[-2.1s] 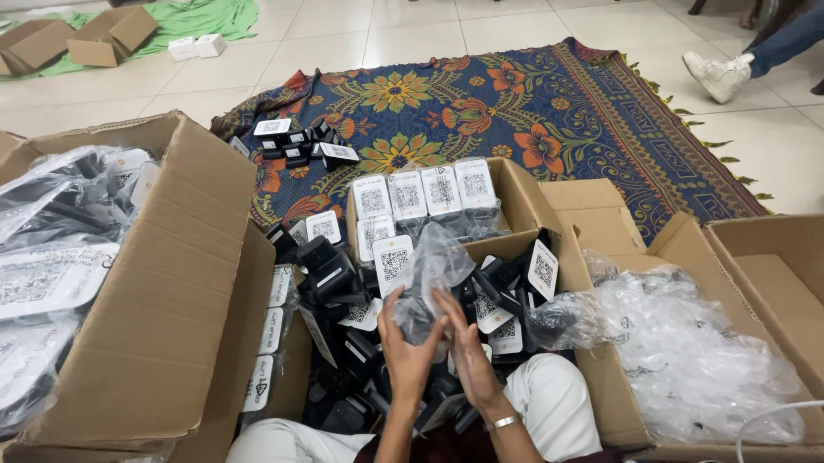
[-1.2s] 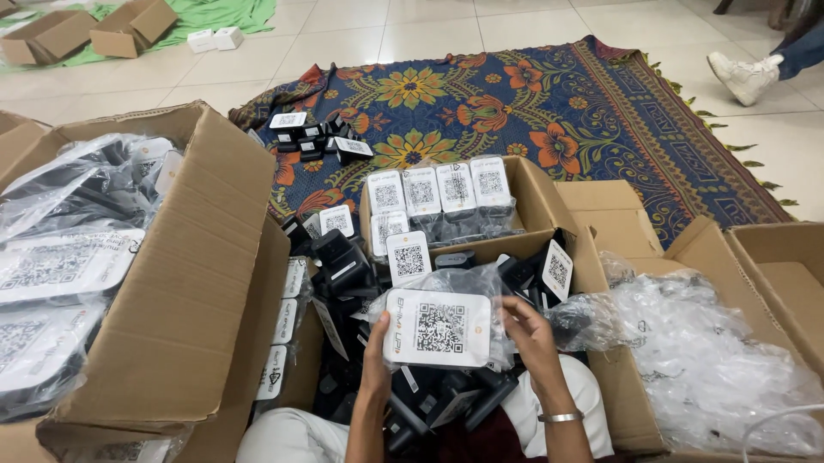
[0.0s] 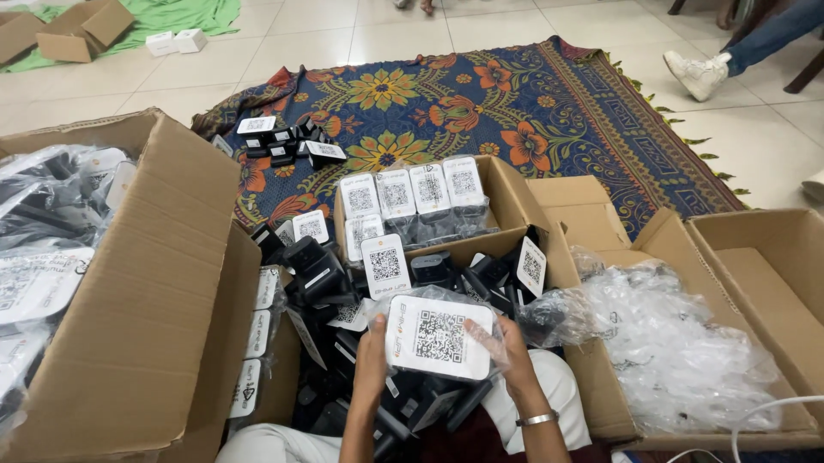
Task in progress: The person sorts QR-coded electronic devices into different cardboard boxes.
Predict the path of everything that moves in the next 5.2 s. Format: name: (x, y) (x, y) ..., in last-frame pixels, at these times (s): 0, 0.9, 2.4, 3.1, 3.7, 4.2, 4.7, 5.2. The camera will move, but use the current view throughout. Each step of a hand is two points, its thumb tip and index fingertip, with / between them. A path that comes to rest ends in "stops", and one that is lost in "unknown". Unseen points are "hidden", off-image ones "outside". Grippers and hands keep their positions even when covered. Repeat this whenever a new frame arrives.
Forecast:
black QR-code device: (439, 337) (516, 282) (394, 339) stops
clear plastic bag: (444, 324) (331, 308) (393, 323) (448, 342) (603, 328) (597, 355) hidden hidden
crumpled clear plastic bag: (563, 316) (563, 316) (563, 316) (563, 316) (583, 316) (593, 314) hidden hidden
left hand: (378, 318)/(404, 328) (292, 347)/(303, 328) (359, 334)/(372, 322) (438, 327)/(447, 324) (597, 353)/(593, 313) (598, 361)/(594, 331) (589, 378)/(581, 366) (620, 361)/(616, 349)
right hand: (468, 327)/(460, 322) (547, 302)/(535, 294) (435, 316)/(434, 282) (455, 341)/(467, 319) (621, 318)/(626, 299) (589, 364)/(585, 359) (581, 392)/(583, 396) (582, 387)/(576, 373)

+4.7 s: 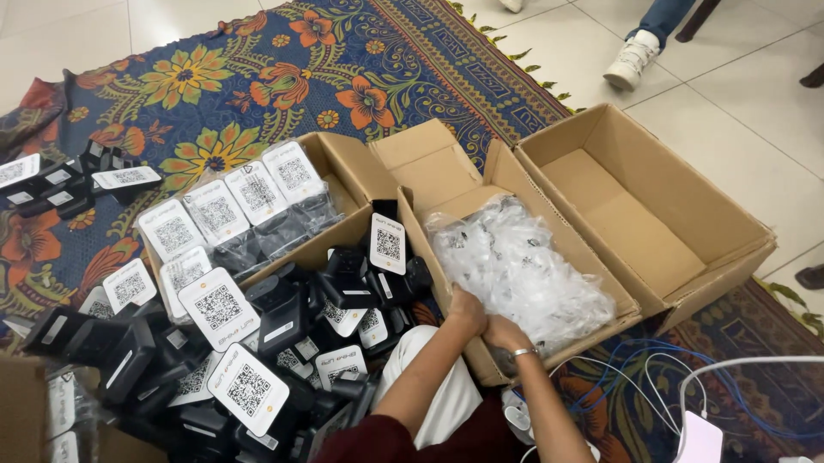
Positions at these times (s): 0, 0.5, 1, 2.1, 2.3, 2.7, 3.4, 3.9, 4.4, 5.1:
black QR-code device: (185, 275) (185, 275) (185, 275) (201, 279) (205, 281) (205, 269) (234, 260) (287, 291) (330, 326) (282, 371)
clear plastic bag: (185, 277) (185, 277) (185, 277) (201, 279) (205, 281) (205, 269) (234, 260) (281, 286) (318, 320) (274, 361)
left hand: (481, 315)/(473, 305) (496, 297)/(491, 287) (478, 300)/(475, 280) (223, 244)/(194, 238) (224, 250)/(197, 239) (239, 251)/(195, 230) (272, 269)/(238, 235) (305, 308)/(325, 274) (357, 353)/(298, 302) (267, 342)/(302, 326)
right hand: (480, 328)/(484, 329) (484, 318)/(477, 307) (480, 304)/(481, 286) (321, 255)/(311, 230) (322, 255)/(313, 230) (322, 258)/(313, 230) (326, 253)/(312, 227) (344, 274)/(328, 260) (359, 324)/(360, 299) (281, 403)/(289, 353)

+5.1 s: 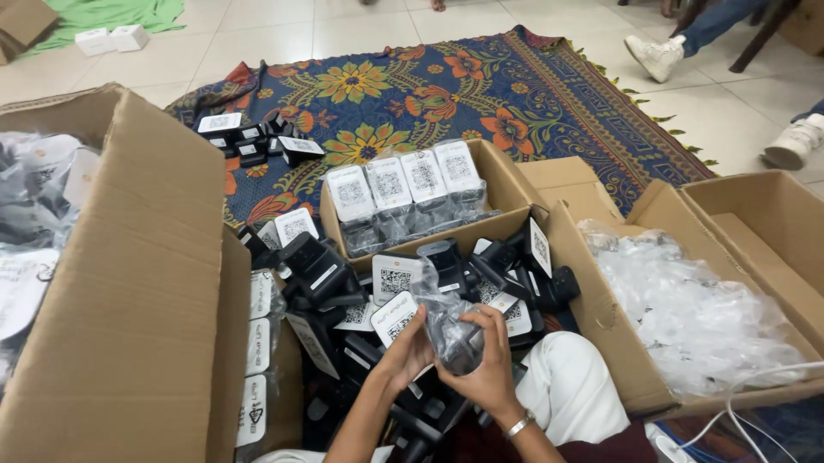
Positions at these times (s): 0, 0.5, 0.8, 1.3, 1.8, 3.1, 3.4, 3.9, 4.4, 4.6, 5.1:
black QR-code device: (453, 333) (415, 319) (430, 320) (452, 326) (436, 319) (447, 325) (483, 292) (391, 269) (405, 296) (399, 297) (384, 300)
clear plastic bag: (448, 322) (414, 311) (428, 305) (458, 308) (451, 306) (427, 319) (380, 296) (314, 268) (366, 267) (410, 279) (516, 281)
left hand: (422, 311)/(446, 310) (396, 301)/(419, 303) (414, 310)/(426, 297) (443, 367)/(463, 304) (425, 349)/(448, 305) (381, 298)/(383, 301) (330, 287)/(345, 290) (293, 296)/(278, 286) (339, 293)/(335, 279) (390, 304)/(391, 287) (516, 331)/(510, 298)
right hand: (437, 366)/(463, 319) (403, 369)/(421, 313) (430, 346)/(447, 295) (499, 308)/(492, 303) (521, 307)/(514, 298) (482, 319)/(460, 322) (504, 307)/(478, 306) (418, 298)/(402, 266) (412, 321)/(419, 262) (400, 346)/(417, 270) (530, 308)/(528, 291)

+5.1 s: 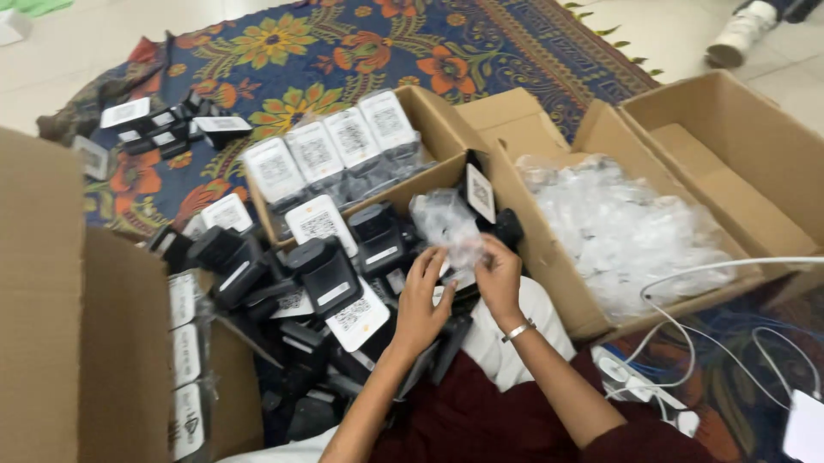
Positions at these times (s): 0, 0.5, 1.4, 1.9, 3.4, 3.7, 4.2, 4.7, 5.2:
clear plastic bag: (449, 231) (557, 268) hidden hidden hidden hidden hidden hidden hidden
black QR-code device: (314, 152) (314, 152) (314, 152) (314, 152) (325, 139) (342, 150) (346, 248) (350, 276) (362, 272)
clear plastic bag: (317, 159) (317, 159) (317, 159) (317, 159) (324, 143) (348, 148) (351, 243) (344, 265) (365, 267)
left hand: (454, 283)/(443, 251) (560, 272)/(568, 237) (438, 261)/(439, 230) (342, 198)/(333, 177) (326, 146)/(285, 122) (322, 180)/(323, 148) (363, 278)/(308, 250) (326, 265)/(284, 222) (320, 255)/(320, 247)
right hand: (470, 256)/(465, 240) (540, 263)/(537, 261) (531, 260)/(515, 236) (360, 199)/(358, 177) (365, 211)/(371, 187) (371, 211)/(376, 185) (390, 201)/(391, 184) (405, 295)/(402, 277) (418, 281)/(403, 267)

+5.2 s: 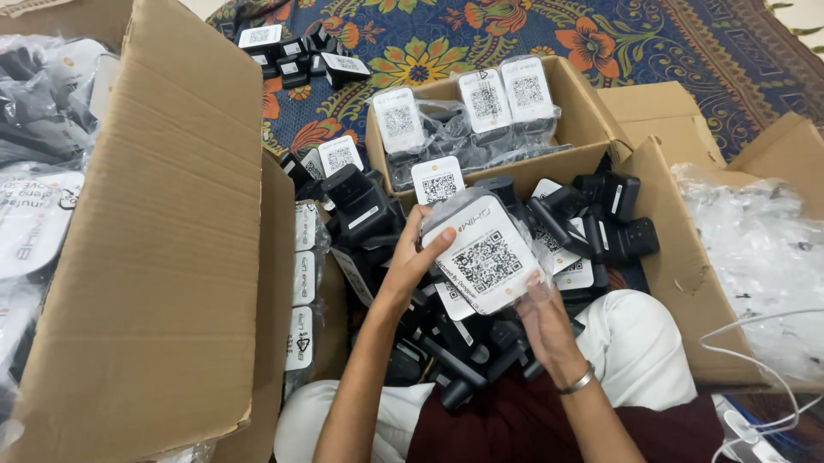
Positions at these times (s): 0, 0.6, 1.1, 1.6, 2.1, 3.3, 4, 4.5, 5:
black QR-code device: (482, 256) (475, 270) (458, 246) (475, 246) (493, 262) (534, 185) stops
clear plastic bag: (489, 253) (477, 265) (470, 254) (490, 257) (474, 257) (481, 217) (580, 242) (580, 233) (580, 225)
left hand: (448, 231)/(443, 221) (427, 231)/(453, 200) (414, 221)/(439, 221) (427, 216)/(449, 218) (431, 220)/(431, 239) (419, 227)/(427, 207) (538, 267)/(537, 237) (596, 257)/(605, 246) (520, 152)/(515, 149)
right hand: (529, 278)/(513, 258) (531, 274)/(509, 259) (499, 310)/(493, 289) (517, 283)/(518, 256) (532, 271)/(508, 265) (523, 213)/(530, 172) (602, 238)/(606, 217) (659, 266)/(654, 262) (594, 179)/(593, 181)

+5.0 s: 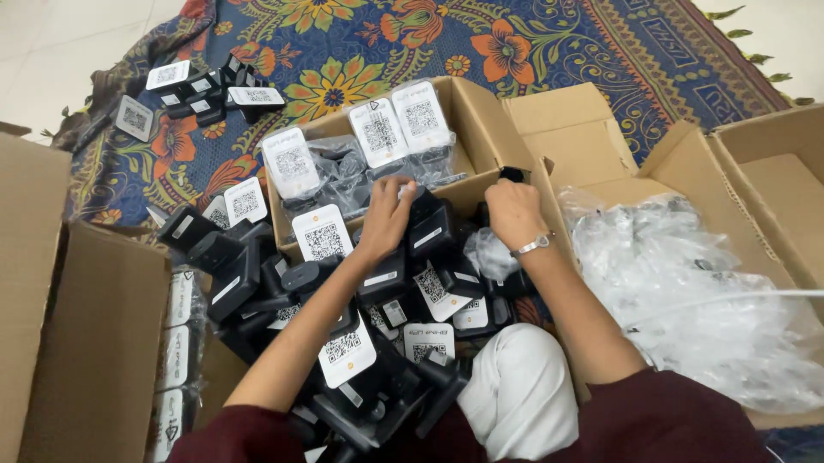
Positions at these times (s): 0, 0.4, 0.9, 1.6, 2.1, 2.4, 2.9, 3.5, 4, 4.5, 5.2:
clear plastic bag: (491, 253) (494, 262) (557, 222) hidden hidden hidden hidden hidden hidden hidden hidden
black QR-code device: (421, 117) (417, 113) (409, 114) (419, 220) (427, 333) (437, 365) (434, 384) (352, 336) (408, 356) (506, 226) (487, 229)
clear plastic bag: (424, 126) (421, 121) (411, 121) (422, 212) (422, 335) (438, 359) (428, 362) (321, 323) (319, 318) (332, 305) (420, 310)
left hand: (409, 188)/(410, 182) (432, 131)/(401, 111) (437, 130)/(395, 95) (379, 215)/(399, 216) (353, 325)/(402, 326) (396, 370)/(412, 340) (389, 382)/(416, 342) (317, 376)/(327, 316) (320, 333)/(325, 312) (309, 329)/(309, 309) (404, 324)/(399, 305)
right hand: (498, 203)/(498, 205) (502, 246)/(485, 220) (546, 221)/(551, 250) (521, 247)/(548, 226) (472, 295)/(463, 283) (474, 297)/(467, 290) (455, 280)/(450, 268) (419, 356)/(406, 327) (444, 344)/(429, 328) (530, 241)/(520, 239) (462, 338)/(483, 271)

